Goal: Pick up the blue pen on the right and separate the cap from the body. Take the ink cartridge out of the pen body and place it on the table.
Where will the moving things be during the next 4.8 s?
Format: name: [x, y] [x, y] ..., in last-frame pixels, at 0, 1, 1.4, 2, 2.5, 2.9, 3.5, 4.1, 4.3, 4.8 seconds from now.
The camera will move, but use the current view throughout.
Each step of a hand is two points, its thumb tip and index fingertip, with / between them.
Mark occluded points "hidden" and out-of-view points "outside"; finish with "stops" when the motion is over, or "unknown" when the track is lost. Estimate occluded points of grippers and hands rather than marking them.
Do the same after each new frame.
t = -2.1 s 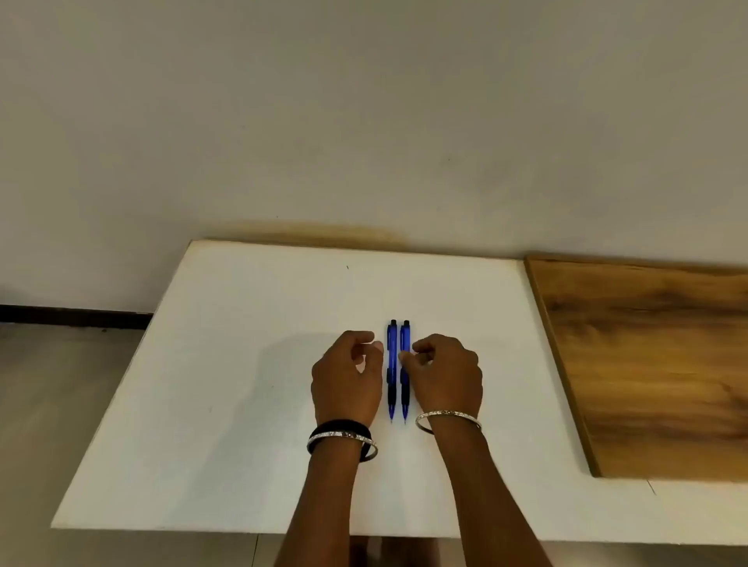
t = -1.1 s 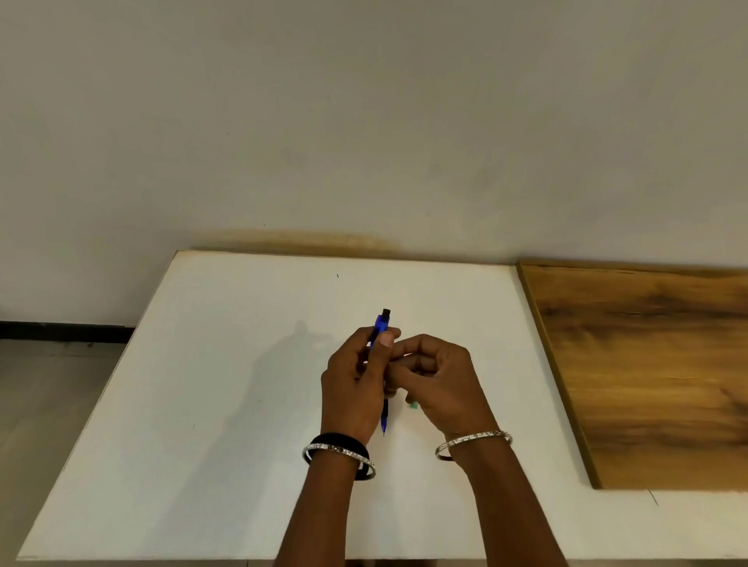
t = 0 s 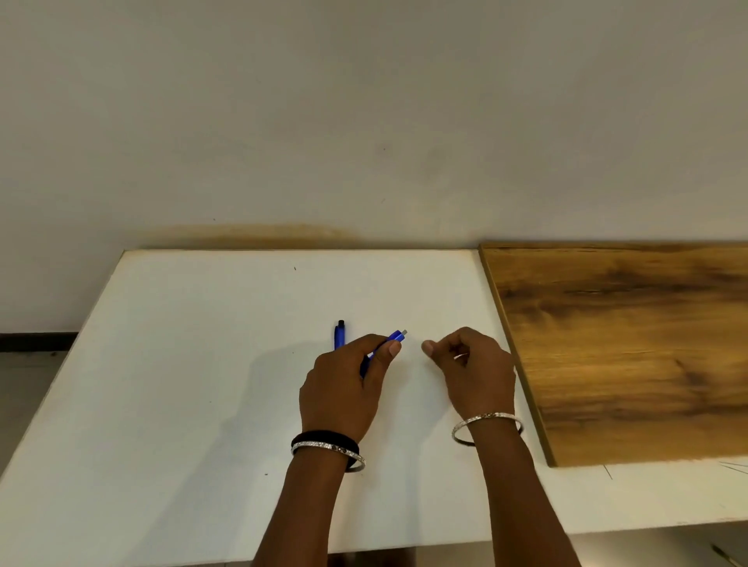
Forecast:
tiny pencil eraser plug: [404, 332] [405, 336] [413, 345] [424, 357] [434, 367] stops
translucent teal lead case: [378, 380] [378, 380] [378, 380] [378, 380] [378, 380] [391, 371] [411, 359] [409, 356] [417, 356] [407, 348]
small green case cap: hidden hidden hidden hidden [393, 352] [398, 356] [418, 340] [456, 338] hidden hidden
left hand: [394, 340]/[393, 341] [392, 346]/[387, 337] [404, 348]/[399, 336] [392, 347]/[379, 352] [383, 370]/[367, 371] [389, 376]/[372, 376] [411, 366]/[396, 368] [410, 349]/[406, 360] [417, 352]/[413, 362] [412, 347]/[405, 352]
right hand: [425, 341]/[439, 351] [410, 327]/[407, 331] [417, 333]/[414, 337] [439, 362]/[437, 365] [434, 333]/[434, 339] [417, 340]/[418, 339] [424, 334]/[418, 330] [460, 327]/[458, 330] [461, 351]/[462, 354] [416, 338]/[411, 335]

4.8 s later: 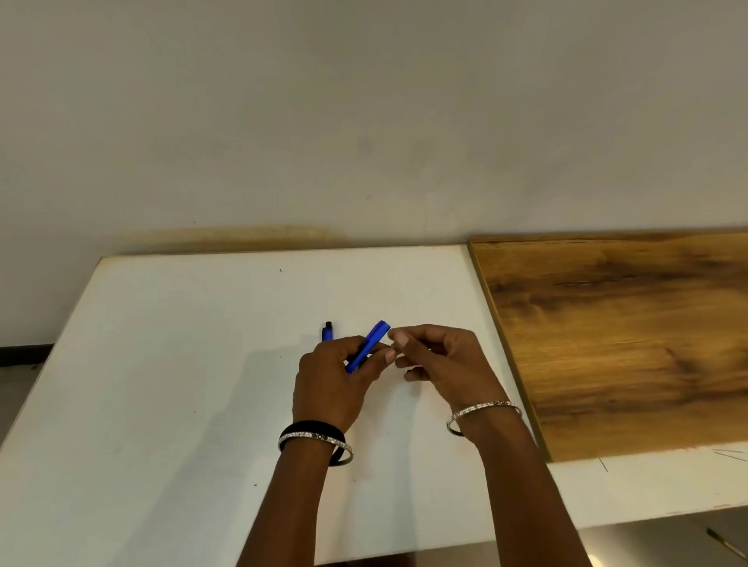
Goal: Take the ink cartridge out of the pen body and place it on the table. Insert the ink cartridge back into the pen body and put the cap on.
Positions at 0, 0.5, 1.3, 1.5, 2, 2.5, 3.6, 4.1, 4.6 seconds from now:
blue mechanical pencil: [352, 367] [340, 353] [337, 366] [338, 366] [341, 365] [348, 366] [350, 368] [344, 368] [353, 373]
translucent teal lead case: [386, 348] [375, 340] [375, 352] [377, 352] [379, 349] [386, 349] [386, 351] [382, 354] [381, 369]
thin pencil lead: hidden hidden hidden hidden [400, 339] [400, 337] [408, 334] [435, 326] [428, 329]
left hand: [393, 347]/[387, 352] [379, 333]/[373, 327] [371, 349]/[369, 345] [370, 350]/[369, 345] [369, 348]/[374, 350] [375, 347]/[379, 344] [377, 351]/[381, 347] [375, 352]/[372, 348] [376, 366]/[367, 365]
right hand: [398, 337]/[393, 334] [399, 352]/[392, 337] [409, 353]/[405, 332] [409, 345]/[411, 329] [412, 333]/[421, 321] [417, 329]/[422, 313] [426, 324]/[430, 311] [455, 317]/[464, 307] [449, 321]/[457, 310]

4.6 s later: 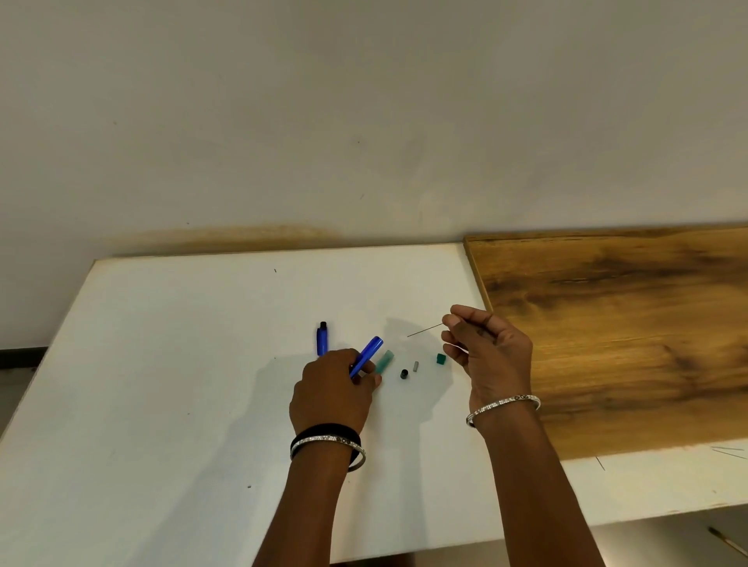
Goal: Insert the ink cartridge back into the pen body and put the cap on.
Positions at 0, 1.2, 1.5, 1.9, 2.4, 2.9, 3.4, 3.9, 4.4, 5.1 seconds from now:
blue mechanical pencil: [353, 373] [365, 353] [364, 356] [361, 355] [359, 355] [363, 356] [362, 356] [361, 359] [361, 356] [368, 358]
small black pencil cap: [404, 374] [404, 374] [404, 374] [404, 374] [404, 374] [404, 374] [404, 374] [404, 374] [404, 374] [416, 322]
tiny pencil eraser plug: [416, 367] [416, 367] [416, 367] [416, 367] [409, 345] [402, 322] [404, 327] [401, 324] [398, 321] [404, 326]
left hand: [376, 366]/[366, 365] [393, 339]/[389, 331] [393, 339]/[389, 332] [393, 337]/[392, 334] [390, 339]/[387, 330] [390, 339]/[386, 334] [391, 341]/[386, 334] [390, 344]/[387, 340] [388, 337]/[386, 344] [389, 339]/[393, 332]
right hand: [447, 320]/[455, 309] [437, 303]/[447, 292] [408, 322]/[413, 309] [418, 348]/[421, 346] [416, 357]/[422, 354] [410, 320]/[408, 313] [411, 327]/[408, 322] [404, 332]/[404, 325] [413, 343]/[414, 336] [423, 321]/[417, 309]

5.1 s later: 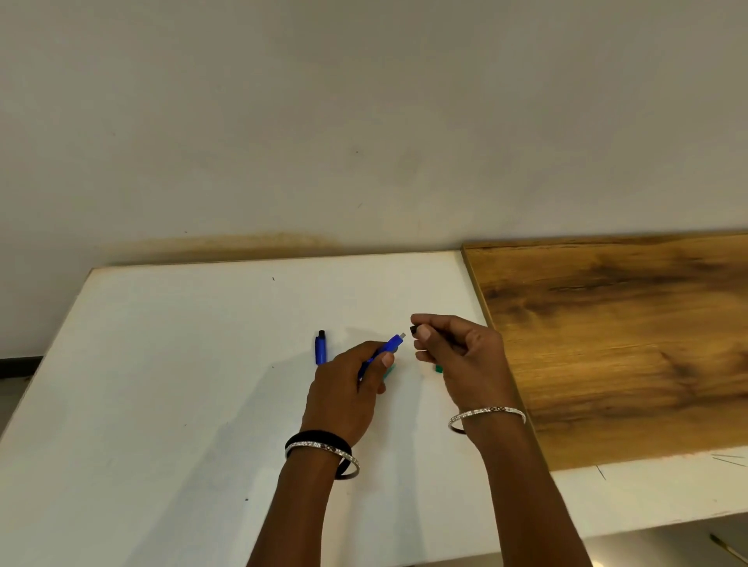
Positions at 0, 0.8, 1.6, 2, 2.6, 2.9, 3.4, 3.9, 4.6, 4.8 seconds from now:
blue mechanical pencil: [366, 367] [364, 370] [402, 352] [480, 369] [481, 367] [482, 364] [486, 363] [495, 356] stops
small black pencil cap: [415, 331] [405, 336] [452, 313] [536, 345] [539, 343] [543, 338] [546, 339] [564, 339] stops
left hand: [387, 348]/[392, 341] [391, 351]/[393, 341] [400, 351]/[408, 349] [431, 395]/[447, 368] [417, 384]/[443, 362] [419, 382]/[442, 359] [419, 381]/[443, 356] [402, 367]/[418, 363] [398, 364]/[406, 368] [397, 363]/[405, 368]
right hand: [421, 330]/[415, 318] [410, 338]/[409, 324] [460, 302]/[433, 315] [529, 323]/[516, 350] [518, 323]/[520, 346] [520, 318]/[522, 343] [525, 313]/[524, 341] [543, 313]/[540, 339] [565, 320]/[536, 346] [564, 320]/[534, 346]

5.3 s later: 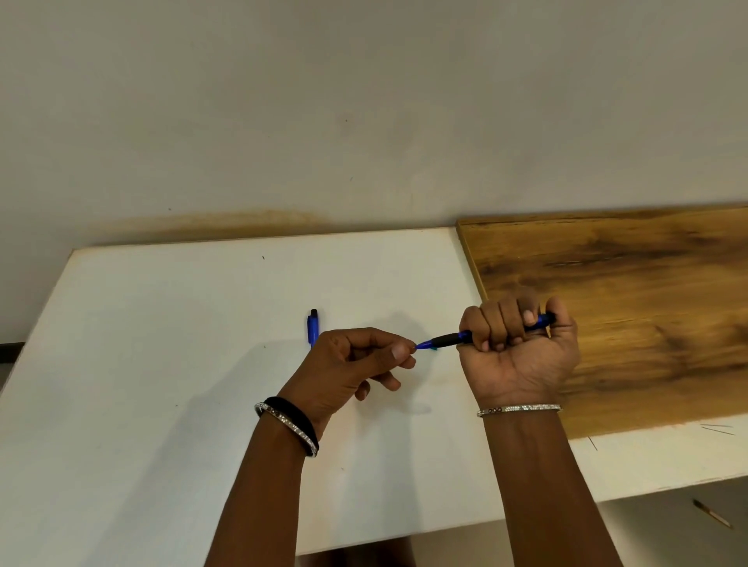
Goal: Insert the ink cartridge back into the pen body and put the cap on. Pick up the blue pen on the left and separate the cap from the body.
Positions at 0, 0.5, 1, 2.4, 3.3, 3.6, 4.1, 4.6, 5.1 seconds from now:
blue mechanical pencil: [486, 333] [443, 324] [365, 343] [321, 365] [317, 323] stops
blue mechanical pencil: [313, 336] [313, 336] [313, 336] [224, 334] [323, 341] [350, 343] [357, 335] [342, 330] [339, 336]
small black pencil cap: [552, 317] [487, 287] [360, 287] [329, 313] [322, 312] stops
small black pencil cap: [314, 312] [314, 312] [314, 312] [290, 286] [392, 304] hidden hidden hidden [404, 347]
tiny pencil eraser plug: hidden hidden hidden hidden hidden hidden [408, 302] [392, 291] [398, 302]
left hand: [407, 344]/[414, 347] [375, 329]/[378, 341] [334, 341]/[305, 334] [279, 320]/[275, 311] [365, 325]/[372, 324] [376, 325]/[384, 325] [377, 322]/[383, 322] [369, 315]/[371, 312] [371, 322]/[376, 320]
right hand: [543, 295]/[524, 322] [459, 284]/[445, 276] [361, 323]/[366, 309] [325, 334]/[344, 335] [392, 299]/[391, 298] [407, 301]/[402, 304] [443, 291]/[436, 301] [395, 338]/[404, 335] [408, 301]/[408, 302]

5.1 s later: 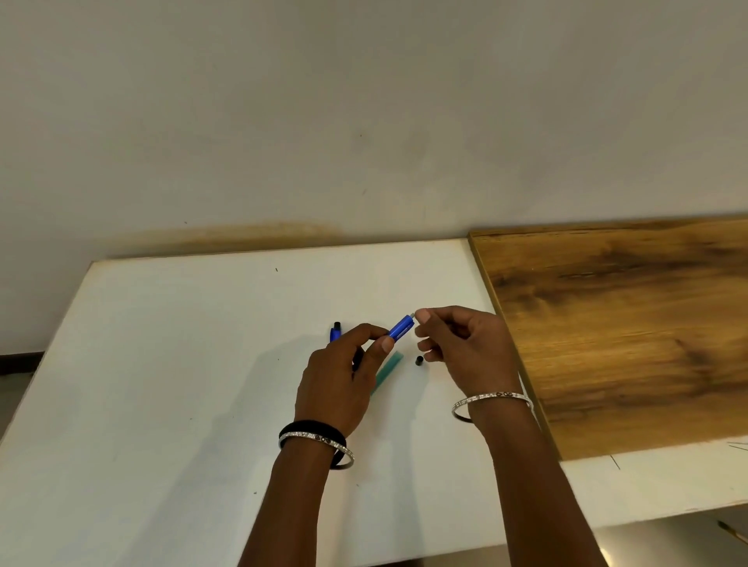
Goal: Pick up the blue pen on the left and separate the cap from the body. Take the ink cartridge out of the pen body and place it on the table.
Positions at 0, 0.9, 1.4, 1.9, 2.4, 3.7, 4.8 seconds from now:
blue mechanical pencil: [365, 354] [353, 349] [356, 371] [355, 361] [356, 341] [320, 331] [343, 366]
translucent teal lead case: [386, 372] [386, 372] [386, 371] [391, 354] [398, 328] [365, 322] [385, 358]
tiny pencil eraser plug: [414, 316] [427, 363] stops
left hand: [386, 336]/[391, 334] [371, 328]/[374, 334] [391, 372]/[370, 371] [390, 359]/[374, 363] [396, 332]/[380, 327] [344, 323]/[341, 338] [374, 355]/[362, 369]
right hand: [423, 314]/[423, 316] [430, 354]/[432, 359] [449, 326]/[451, 340] [423, 335]/[422, 337] [425, 325]/[420, 320] [434, 314]/[426, 314] [447, 306]/[445, 309]

